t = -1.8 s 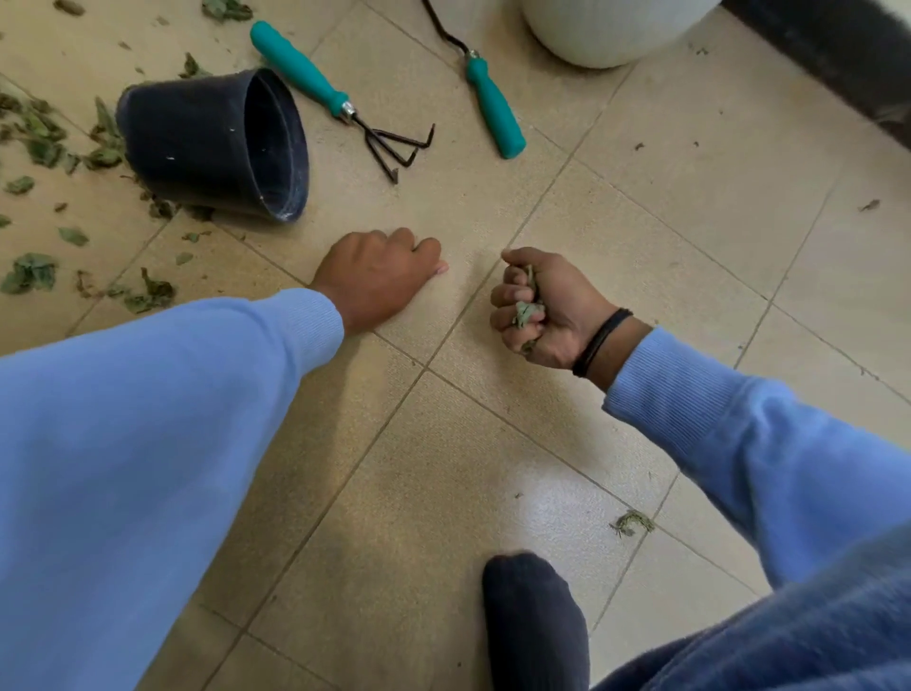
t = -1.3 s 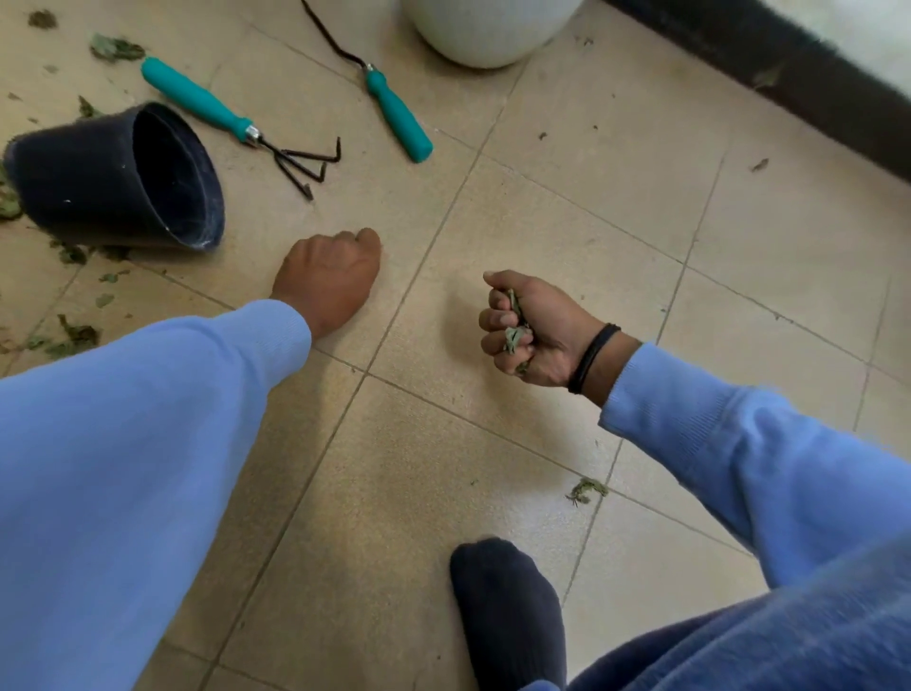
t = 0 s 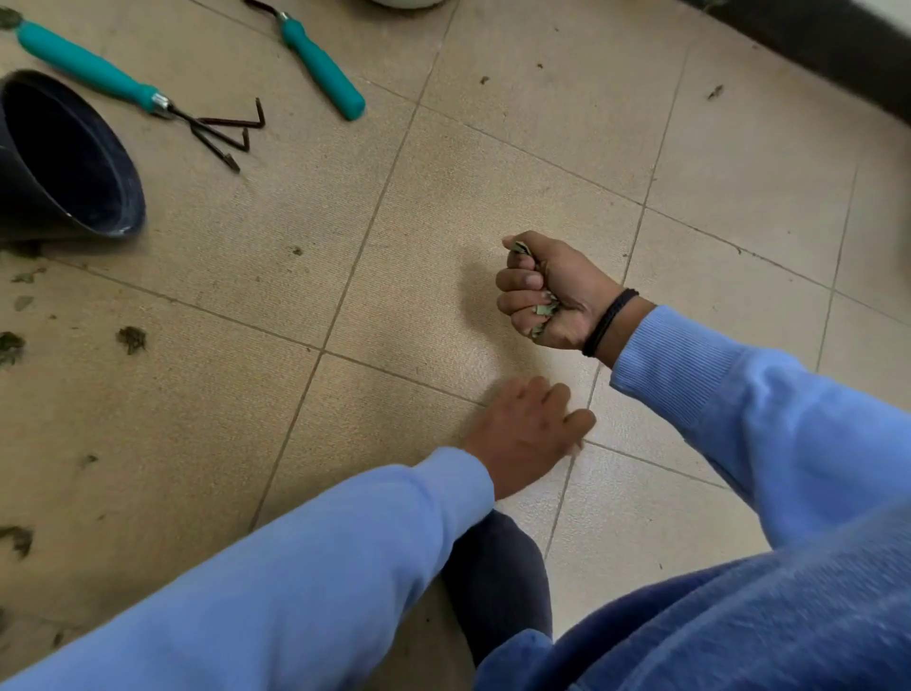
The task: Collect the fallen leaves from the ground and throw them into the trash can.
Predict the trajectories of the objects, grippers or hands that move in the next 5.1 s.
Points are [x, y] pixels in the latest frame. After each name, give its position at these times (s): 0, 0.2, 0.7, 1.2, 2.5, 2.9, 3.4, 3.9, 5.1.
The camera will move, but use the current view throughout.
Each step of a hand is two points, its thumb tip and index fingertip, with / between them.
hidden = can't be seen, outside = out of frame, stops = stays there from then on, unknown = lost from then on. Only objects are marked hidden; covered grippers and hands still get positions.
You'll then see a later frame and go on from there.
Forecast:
bunch of dried green leaves: [542, 302] [509, 305] [355, 258] [249, 264] [245, 245] [222, 283] [77, 289] [47, 315] outside
left hand: [563, 433]/[562, 412] [541, 393]/[546, 392] [311, 201]/[315, 222] [166, 304]/[83, 299] [216, 302]/[171, 285] [140, 268]/[142, 257] outside outside outside
right hand: [504, 248]/[536, 268] [467, 246]/[498, 265] [293, 209]/[301, 217] [185, 217]/[202, 228] [185, 200]/[191, 204] [152, 246]/[162, 263] outside outside outside

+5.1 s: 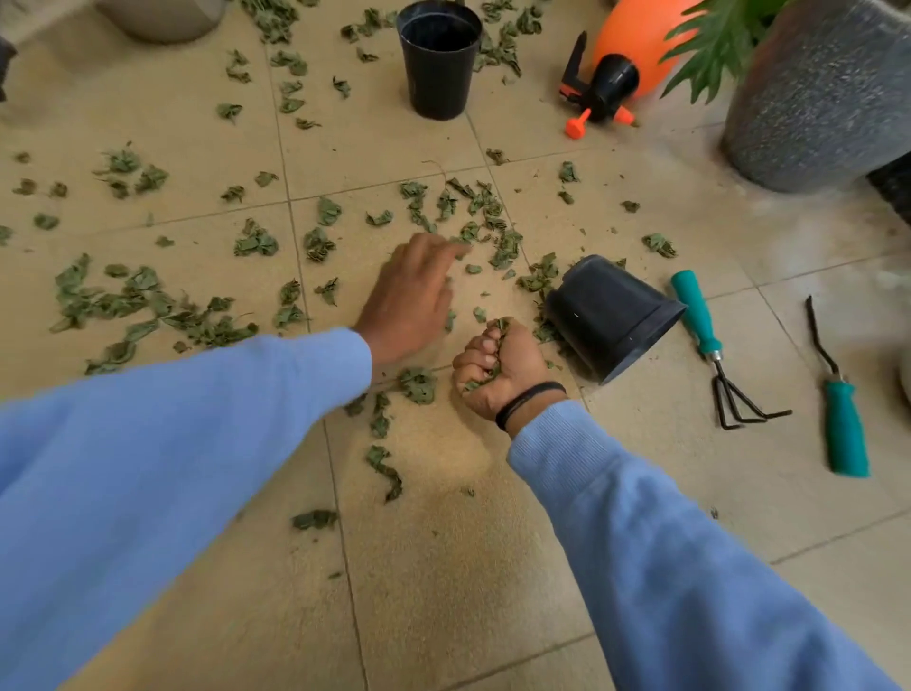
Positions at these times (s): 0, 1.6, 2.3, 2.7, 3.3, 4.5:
bunch of dried green leaves: [487, 368] [481, 361] [465, 326] [450, 306] hidden hidden
left hand: [442, 285]/[461, 248] [425, 421]/[428, 368] [457, 343]/[460, 328] [460, 290]/[461, 300] unknown
right hand: [488, 333]/[500, 338] [488, 335]/[480, 345] [450, 303]/[418, 309] [447, 294]/[435, 296] unknown

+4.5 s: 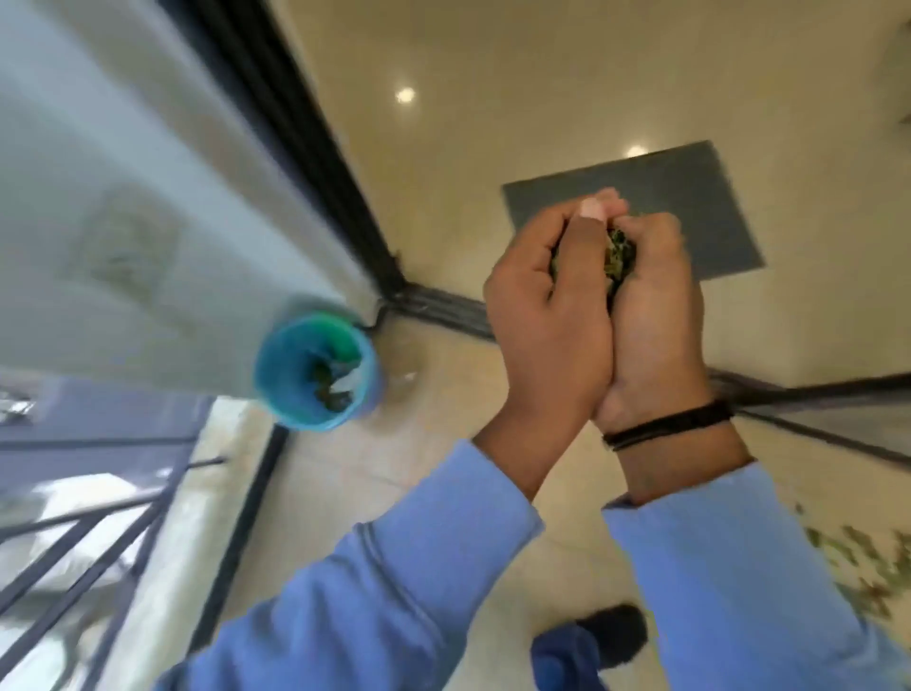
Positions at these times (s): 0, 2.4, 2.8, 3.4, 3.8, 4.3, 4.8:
bunch of dried green leaves: hidden hidden [812, 610] [812, 610] [821, 627] [847, 635] [854, 660]
left hand: [579, 222]/[612, 210] [904, 684]/outside outside [737, 642]/[749, 578] [783, 633]/[808, 587] [816, 619]/[831, 596] [792, 620]/[826, 654]

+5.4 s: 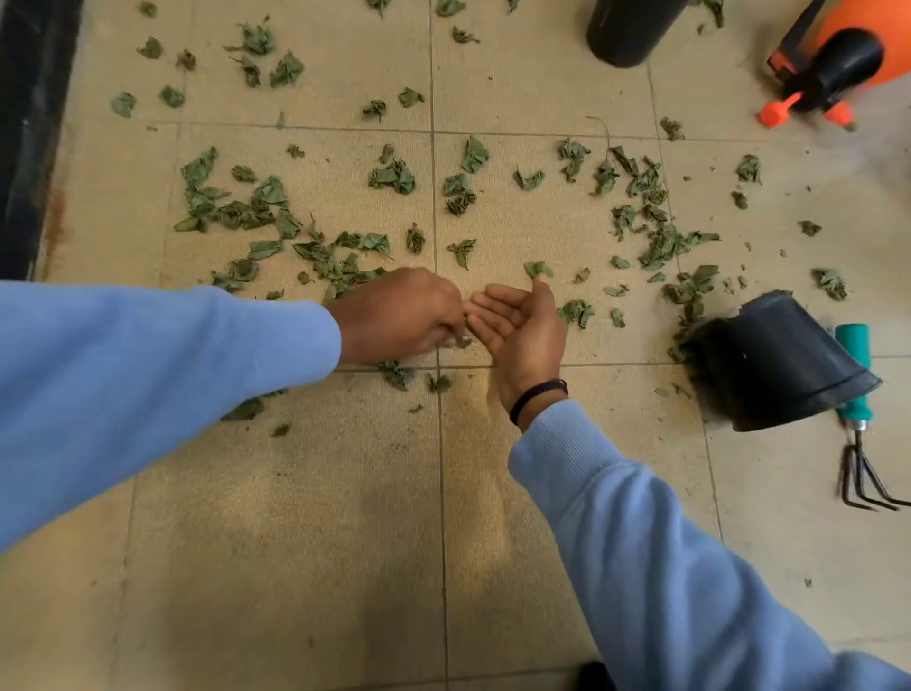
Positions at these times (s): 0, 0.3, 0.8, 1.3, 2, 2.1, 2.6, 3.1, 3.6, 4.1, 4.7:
bunch of dried green leaves: [455, 339] [480, 283] [496, 304] [443, 310] [476, 299] [470, 305] [431, 321] [427, 285] [411, 310] [395, 317] [382, 316]
left hand: [454, 331]/[461, 332] [491, 292]/[494, 288] [415, 403]/[445, 332] [421, 295]/[431, 294] [388, 294]/[392, 222] [378, 339]/[398, 264] [383, 298]/[394, 291] [455, 296]/[448, 250] [399, 347]/[399, 256] [309, 372]/[252, 265] [304, 238]/[295, 257]
right hand: [538, 281]/[485, 295] [480, 247]/[459, 249] [495, 278]/[505, 299] [447, 269]/[430, 275] [479, 257]/[485, 275] [475, 263]/[478, 281] [438, 284]/[430, 297] [438, 252]/[386, 258] [415, 255]/[393, 270] [409, 279]/[402, 300] [395, 283]/[378, 298]

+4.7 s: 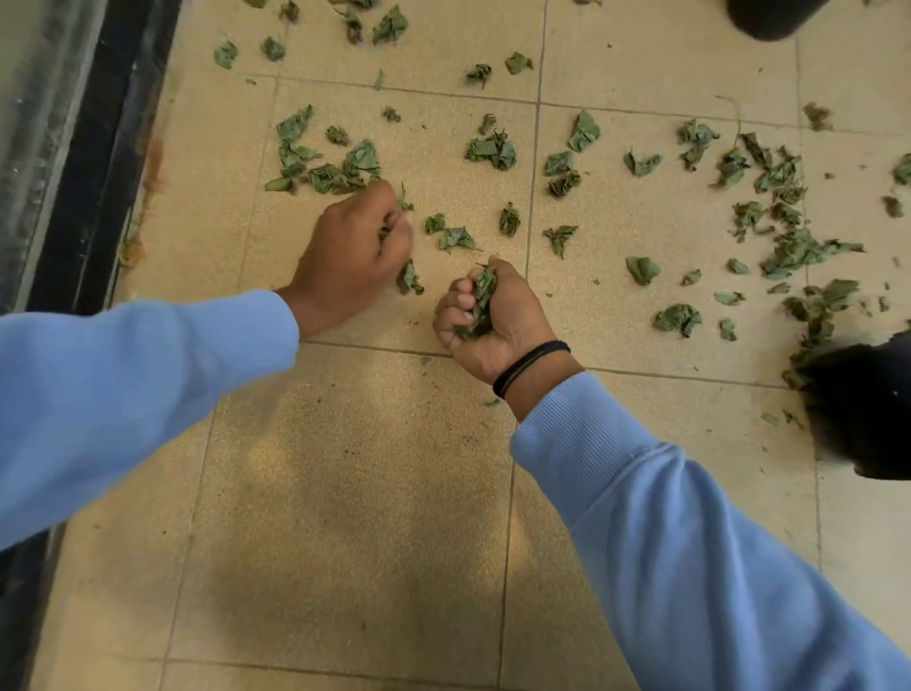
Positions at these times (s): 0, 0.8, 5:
bunch of dried green leaves: [480, 301] [492, 280] hidden
left hand: [401, 209]/[389, 228] [506, 287]/[502, 263] unknown

